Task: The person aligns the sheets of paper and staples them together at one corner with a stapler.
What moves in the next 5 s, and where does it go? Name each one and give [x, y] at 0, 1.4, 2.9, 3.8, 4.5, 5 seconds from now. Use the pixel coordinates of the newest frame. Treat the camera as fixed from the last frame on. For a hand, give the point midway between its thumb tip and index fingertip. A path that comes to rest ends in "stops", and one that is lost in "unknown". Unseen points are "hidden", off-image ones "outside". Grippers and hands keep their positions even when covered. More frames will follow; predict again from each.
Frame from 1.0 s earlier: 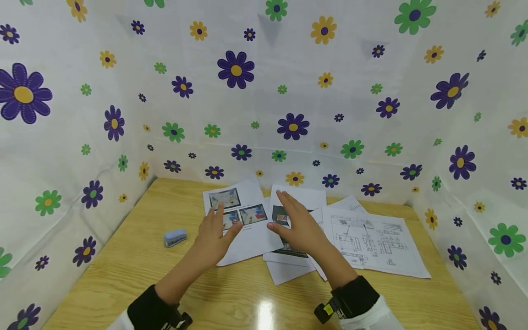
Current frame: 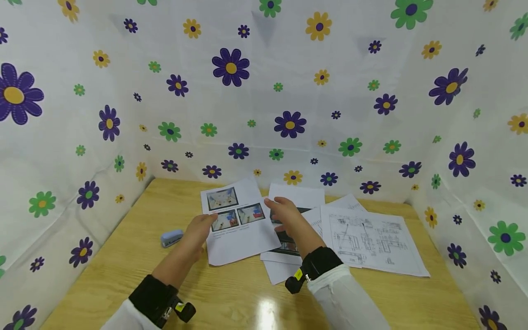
sheet with three color photos: [238, 219] [237, 211] [263, 238] [280, 268] [278, 274] [278, 274]
left hand: [209, 213] [203, 223] [225, 222] [243, 248] [243, 256] [241, 258]
right hand: [263, 197] [263, 205] [282, 214] [299, 250] [298, 260] [301, 261]

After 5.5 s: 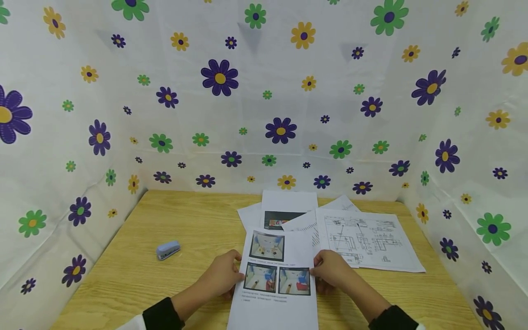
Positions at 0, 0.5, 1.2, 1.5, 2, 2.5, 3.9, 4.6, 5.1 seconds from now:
sheet with technical drawing: [368, 239] [368, 239] [368, 239] [368, 239] [368, 239] [368, 239] [368, 239] [368, 234] [369, 223]
left hand: [237, 261] [240, 257] [256, 229] [277, 219] [304, 214] [311, 212] [317, 213] [316, 200] [308, 200]
right hand: [301, 264] [304, 258] [320, 254] [332, 254] [340, 251] [342, 251] [342, 251] [344, 251] [354, 246]

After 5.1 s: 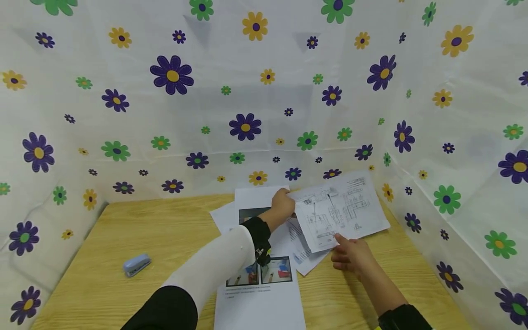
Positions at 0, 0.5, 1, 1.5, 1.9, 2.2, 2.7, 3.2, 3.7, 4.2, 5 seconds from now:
sheet with technical drawing: [339, 211] [343, 212] [343, 222] [330, 228] [319, 230] [306, 229] [284, 232] [267, 245] [259, 259] [257, 268] [256, 273]
left hand: [281, 195] [284, 199] [289, 201] [292, 204] [284, 210] [271, 212] [246, 220] [228, 235] [219, 249] [217, 257] [215, 260]
right hand: [327, 235] [342, 228] [347, 230] [339, 231] [337, 228] [325, 225] [303, 224] [286, 228] [278, 238] [277, 247] [278, 253]

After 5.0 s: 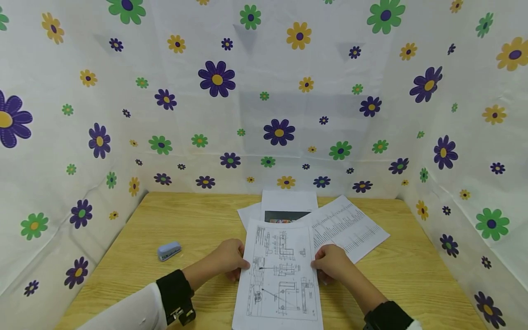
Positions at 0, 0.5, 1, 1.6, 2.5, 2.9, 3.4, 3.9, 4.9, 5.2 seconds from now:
sheet with printed table: [342, 232] [342, 232] [342, 232] [342, 232] [342, 232] [342, 232] [342, 232] [342, 232] [350, 223] [356, 221]
left hand: [241, 256] [239, 256] [239, 256] [239, 241] [291, 214] [299, 208] [300, 211] [304, 211] [300, 203] [303, 202]
right hand: [302, 257] [304, 259] [304, 260] [320, 255] [340, 254] [342, 253] [341, 251] [340, 250] [358, 239] [358, 235]

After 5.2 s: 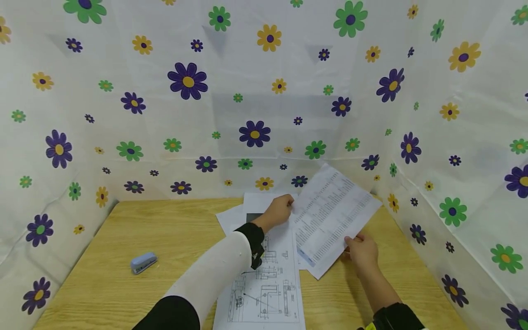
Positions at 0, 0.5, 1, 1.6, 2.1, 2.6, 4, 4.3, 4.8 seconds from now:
sheet with printed table: [331, 218] [336, 208] [329, 193] [292, 196] [262, 221] [257, 252] [260, 279] stops
left hand: [283, 202] [289, 195] [281, 182] [247, 187] [217, 209] [215, 239] [217, 260] [218, 262] [219, 248]
right hand: [336, 231] [344, 220] [338, 206] [311, 203] [283, 215] [279, 238] [282, 265] [283, 265] [286, 251]

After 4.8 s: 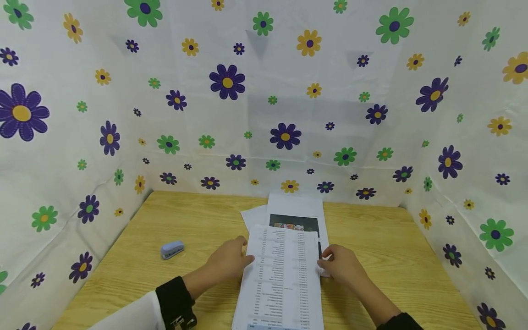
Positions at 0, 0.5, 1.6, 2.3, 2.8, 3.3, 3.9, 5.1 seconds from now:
sheet with two dark pictures: [296, 225] [296, 225] [296, 225] [296, 225] [296, 223] [296, 221] [301, 216] [315, 194]
left hand: [243, 244] [263, 218] [266, 204] [262, 203] [261, 204] [261, 205] [267, 194] [280, 175]
right hand: [309, 254] [316, 224] [319, 216] [314, 224] [315, 226] [315, 221] [316, 213] [332, 191]

